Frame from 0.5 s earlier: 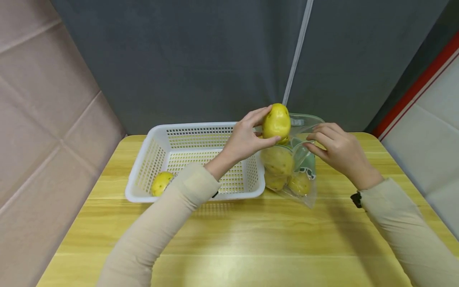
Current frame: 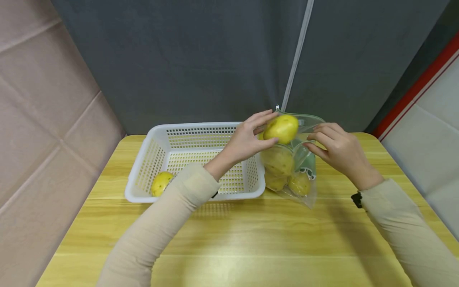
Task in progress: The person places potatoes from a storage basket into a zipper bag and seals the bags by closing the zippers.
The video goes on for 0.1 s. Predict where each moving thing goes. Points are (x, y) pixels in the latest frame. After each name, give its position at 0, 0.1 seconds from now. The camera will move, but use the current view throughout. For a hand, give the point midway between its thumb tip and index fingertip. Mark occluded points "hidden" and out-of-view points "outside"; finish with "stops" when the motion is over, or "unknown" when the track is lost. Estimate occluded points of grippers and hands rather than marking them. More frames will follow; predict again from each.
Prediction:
yellow potato: (281, 129) (287, 138)

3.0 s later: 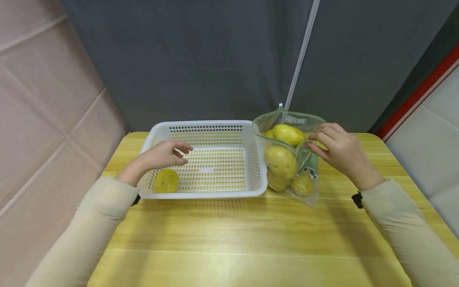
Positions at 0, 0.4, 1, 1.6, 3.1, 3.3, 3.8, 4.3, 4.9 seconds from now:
yellow potato: (166, 182) (166, 182) (166, 182) (167, 181) (177, 179) (178, 178) (180, 178) (181, 171) (187, 144)
left hand: (189, 156) (181, 164) (174, 170) (171, 177) (179, 177) (179, 177) (181, 176) (182, 167) (185, 142)

